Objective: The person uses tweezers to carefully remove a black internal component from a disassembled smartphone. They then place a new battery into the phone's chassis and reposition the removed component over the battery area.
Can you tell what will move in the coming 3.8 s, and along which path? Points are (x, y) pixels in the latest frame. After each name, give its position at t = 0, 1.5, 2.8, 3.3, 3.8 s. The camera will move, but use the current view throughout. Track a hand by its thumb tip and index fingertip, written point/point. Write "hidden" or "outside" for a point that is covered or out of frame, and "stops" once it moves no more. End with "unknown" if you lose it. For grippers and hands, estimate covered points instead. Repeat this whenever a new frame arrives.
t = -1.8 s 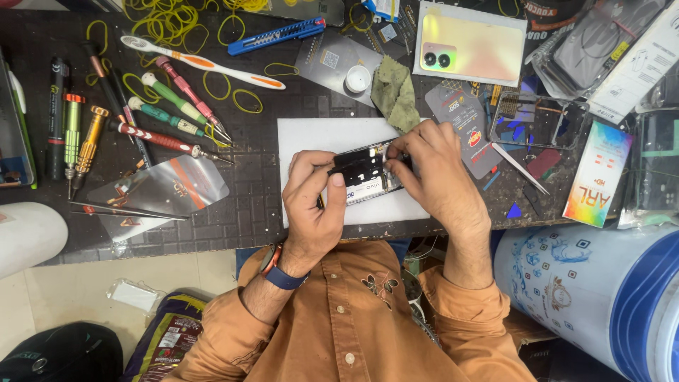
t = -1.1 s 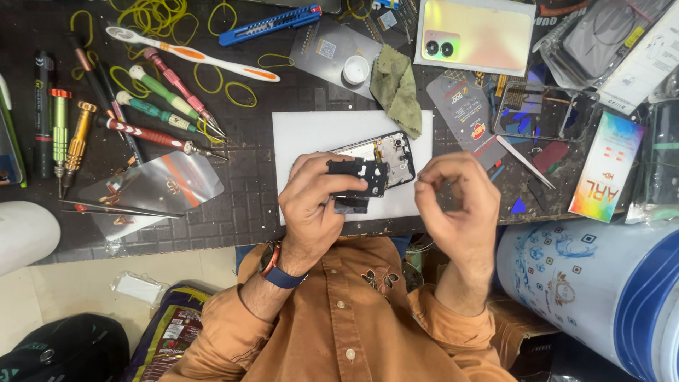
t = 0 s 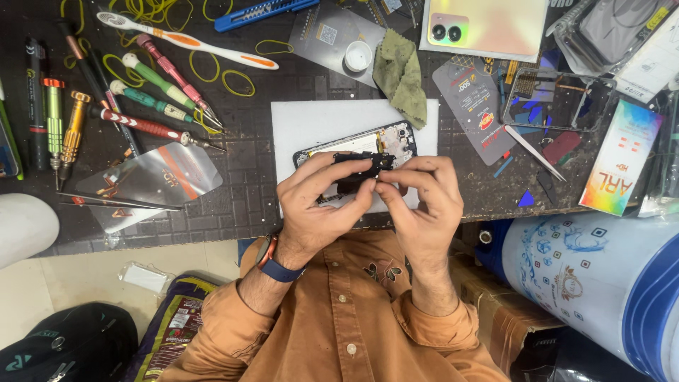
black plastic motherboard cover: (363, 169) (362, 177) (406, 254) (408, 249) (405, 212)
left hand: (368, 182)/(362, 160) (370, 187)/(350, 181) (370, 195)/(380, 196) (398, 227)/(402, 222) (394, 210)/(392, 202)
right hand: (379, 184)/(387, 173) (382, 181)/(384, 177) (421, 231)/(416, 228) (415, 232)/(415, 221) (430, 204)/(415, 192)

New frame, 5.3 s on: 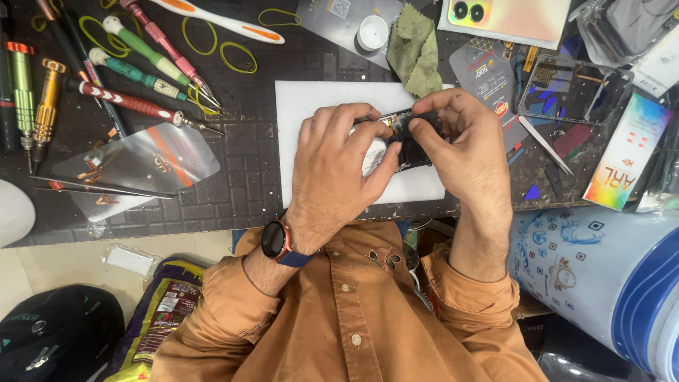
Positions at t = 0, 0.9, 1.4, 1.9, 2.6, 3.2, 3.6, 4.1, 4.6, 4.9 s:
left hand: (394, 149)/(382, 132) (393, 152)/(383, 128) (391, 153)/(383, 127) (390, 152)/(382, 128) (393, 152)/(384, 129) (397, 157)/(394, 120) (401, 167)/(395, 125) (403, 164)/(397, 129) (402, 164)/(407, 124) (403, 166)/(408, 126)
right hand: (415, 124)/(420, 110) (408, 127)/(414, 111) (400, 127)/(410, 112) (400, 129)/(414, 112) (417, 131)/(428, 115) (412, 133)/(427, 119) (414, 147)/(429, 129) (428, 183)/(422, 149) (439, 191)/(439, 167) (436, 196)/(433, 164)

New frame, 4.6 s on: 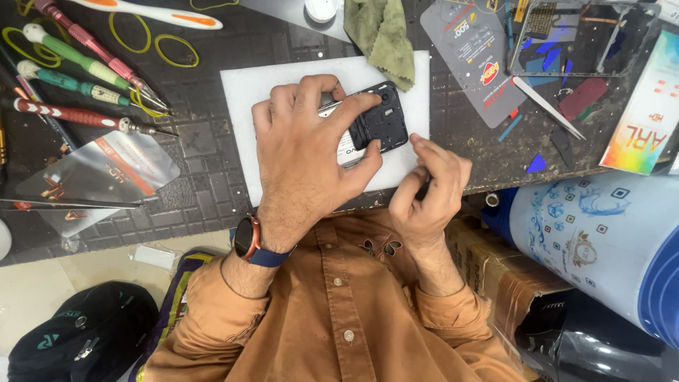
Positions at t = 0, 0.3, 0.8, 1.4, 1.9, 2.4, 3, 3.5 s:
silver tweezers: (547, 107) (547, 107) (547, 107) (547, 107) (582, 106) (619, 156) (442, 177) (432, 195)
left hand: (374, 145)/(372, 101) (374, 148)/(372, 103) (378, 150)/(370, 106) (378, 138)/(366, 111) (382, 135)/(368, 108) stops
right hand: (424, 169)/(419, 144) (421, 175)/(412, 141) (417, 177)/(402, 143) (499, 147)/(512, 123) (588, 119)/(584, 112) (620, 156)/(634, 145) (412, 167)/(435, 165) (402, 181)/(425, 178)

